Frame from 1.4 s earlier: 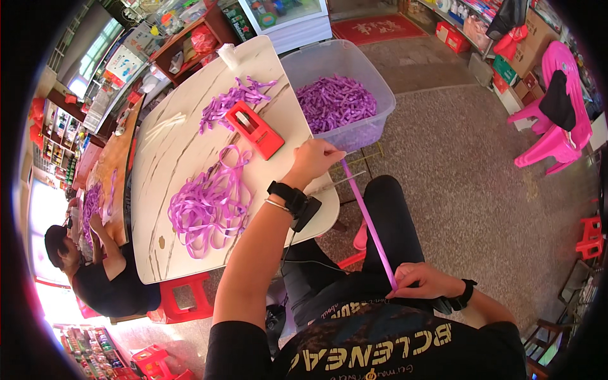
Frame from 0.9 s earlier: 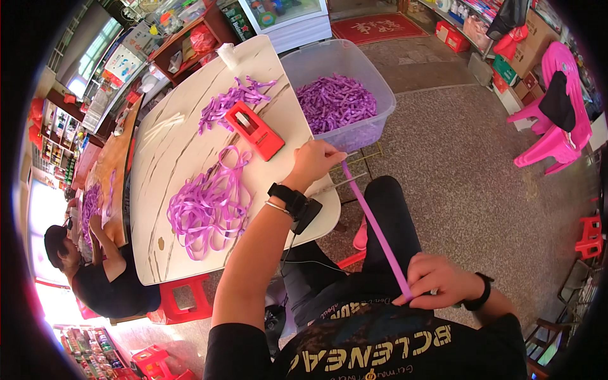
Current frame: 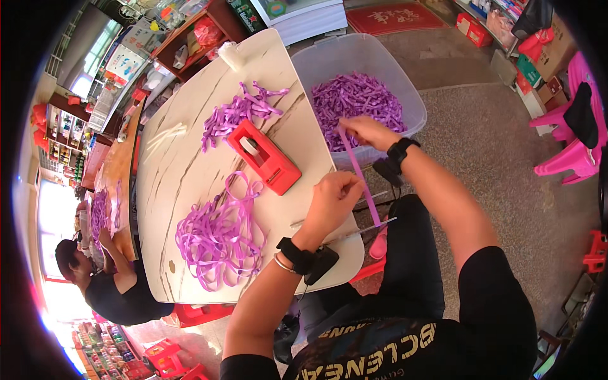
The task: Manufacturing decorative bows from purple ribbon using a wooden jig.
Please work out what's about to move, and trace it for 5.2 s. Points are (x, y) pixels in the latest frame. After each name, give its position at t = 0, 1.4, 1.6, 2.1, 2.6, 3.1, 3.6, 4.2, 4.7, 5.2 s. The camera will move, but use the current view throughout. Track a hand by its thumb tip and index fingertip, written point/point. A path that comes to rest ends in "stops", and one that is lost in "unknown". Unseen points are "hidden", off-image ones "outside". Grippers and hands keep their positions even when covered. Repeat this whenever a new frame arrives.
purple ribbon loop: (361, 178) (368, 188) (367, 191) (367, 192) (372, 205) (371, 205) (381, 196) (386, 198) (376, 200) (378, 206)
left hand: (361, 187)/(357, 188) (352, 176)/(348, 184) (354, 178)/(349, 185) (359, 181)/(353, 185) (366, 192)/(361, 188) (366, 190)/(357, 191) (378, 186)/(371, 182) (381, 188)/(375, 182) (367, 240)/(378, 245) (375, 229)/(384, 234)
right hand: (342, 120)/(338, 134) (364, 149)/(352, 160) (359, 153)/(349, 165) (360, 153)/(350, 164) (368, 181)/(363, 192) (375, 218)/(372, 221) (386, 210)/(391, 215) (390, 215)/(389, 213) (383, 217)/(384, 220) (387, 217)/(384, 220)

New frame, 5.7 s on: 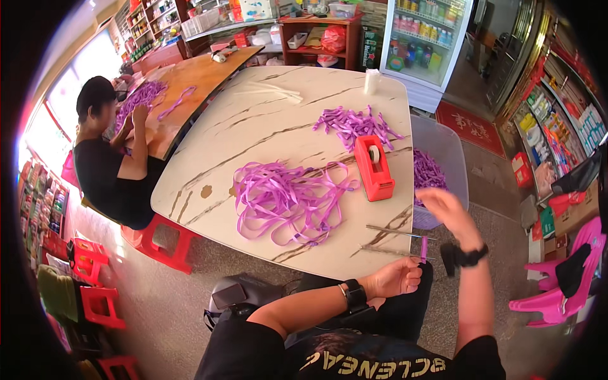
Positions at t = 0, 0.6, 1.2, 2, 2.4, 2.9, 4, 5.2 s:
small piece of clear tape: hidden hidden (383, 196) (423, 242) hidden hidden hidden hidden
right hand: (426, 201)/(419, 197) (381, 168)/(380, 170) (384, 197)/(384, 199) (428, 244)/(431, 247) (423, 247)/(429, 251) (422, 250)/(431, 241) (410, 249)/(407, 247) (413, 248)/(409, 251)

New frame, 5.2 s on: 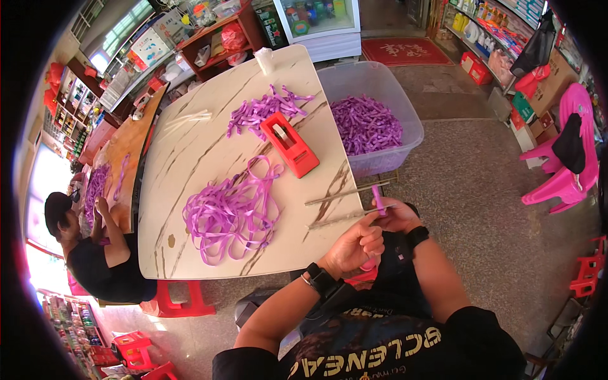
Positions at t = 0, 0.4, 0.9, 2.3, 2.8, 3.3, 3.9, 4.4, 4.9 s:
purple ribbon loop: (378, 199) (378, 199) (378, 200) (378, 200) (380, 201) (378, 202) (383, 200) (446, 200) (387, 238)
left hand: (371, 229)/(382, 213) (370, 231)/(383, 212) (371, 228)/(379, 216) (372, 230)/(383, 212) (372, 230)/(384, 213) (373, 226)/(392, 217) (378, 228)/(393, 225) (382, 225)/(394, 224) (374, 233)/(381, 226)
right hand: (376, 199)/(374, 204) (369, 200)/(365, 205) (383, 193)/(392, 195) (380, 195)/(386, 199) (381, 198)/(371, 202) (381, 189)/(370, 195) (383, 187)/(377, 194) (444, 189)/(437, 191) (385, 227)/(366, 216)

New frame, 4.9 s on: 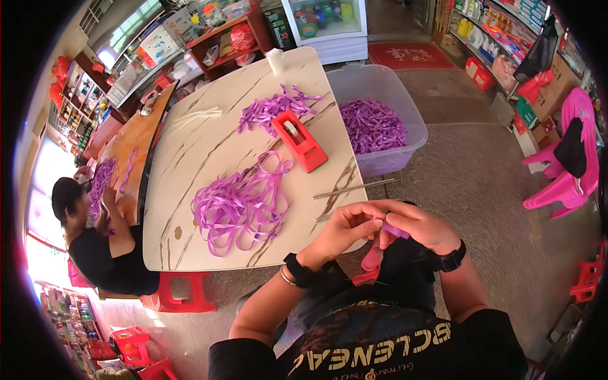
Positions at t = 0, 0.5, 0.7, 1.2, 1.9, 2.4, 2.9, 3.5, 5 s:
purple ribbon loop: (391, 229) (347, 220) hidden hidden hidden hidden hidden hidden hidden
purple ribbon loop: (274, 166) (274, 166) (276, 167) (282, 167) (249, 136) (391, 236) (396, 215) (402, 226) (408, 200)
left hand: (379, 224)/(386, 217) (344, 222)/(347, 217) (295, 163)/(298, 158) (281, 170)/(280, 164) (239, 119)/(245, 120) (366, 212)/(374, 203) (387, 218)/(395, 217) (396, 212)/(398, 220) (345, 182)/(350, 195)
right hand: (389, 218)/(371, 208) (358, 224)/(354, 227) (351, 220)/(345, 217) (344, 233)/(342, 226) (347, 226)/(342, 221) (389, 192)/(381, 186) (413, 200)/(412, 207) (423, 201)/(421, 209) (455, 212)/(452, 203)

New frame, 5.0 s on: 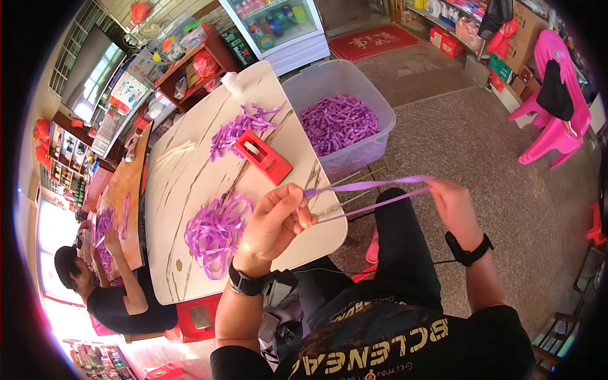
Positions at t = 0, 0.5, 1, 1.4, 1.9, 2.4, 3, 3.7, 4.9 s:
purple ribbon loop: (369, 193) (377, 198) (373, 224) (387, 242) (400, 246) (390, 242) (362, 227) (365, 234) (373, 237)
left hand: (293, 192)/(301, 203) (310, 227)/(312, 234) (333, 234)/(332, 241) (338, 241)/(337, 250) (343, 246)/(343, 254) (347, 245)/(354, 246) (355, 245)/(356, 240) (354, 242)/(356, 232) (360, 233)/(363, 230)
right hand: (432, 192)/(427, 183) (436, 180)/(440, 152) (375, 234)/(397, 161) (368, 244)/(356, 240) (368, 249)/(361, 248) (366, 243)/(369, 237) (383, 232)/(394, 246) (371, 230)/(375, 237) (384, 215)/(383, 234)

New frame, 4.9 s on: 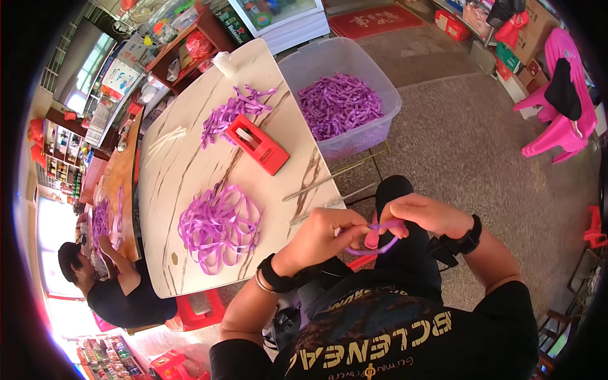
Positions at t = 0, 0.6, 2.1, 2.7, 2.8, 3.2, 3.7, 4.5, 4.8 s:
purple ribbon loop: (376, 237) (387, 180) (375, 230) (377, 234) (377, 234) (387, 223) (334, 136) (342, 158) (356, 186)
left hand: (362, 232)/(365, 229) (336, 170)/(335, 160) (349, 166)/(345, 165) (348, 164)/(343, 164) (348, 164)/(343, 164) (348, 167)/(343, 167) (343, 172)/(340, 173) (340, 168)/(335, 169) (345, 171)/(341, 168)
right hand: (389, 215)/(387, 234) (392, 165)/(385, 168) (400, 297)/(403, 296) (402, 307)/(400, 303) (402, 308)/(401, 304) (426, 298)/(410, 277) (316, 78)/(305, 89) (326, 117)/(322, 126) (355, 180)/(353, 186)

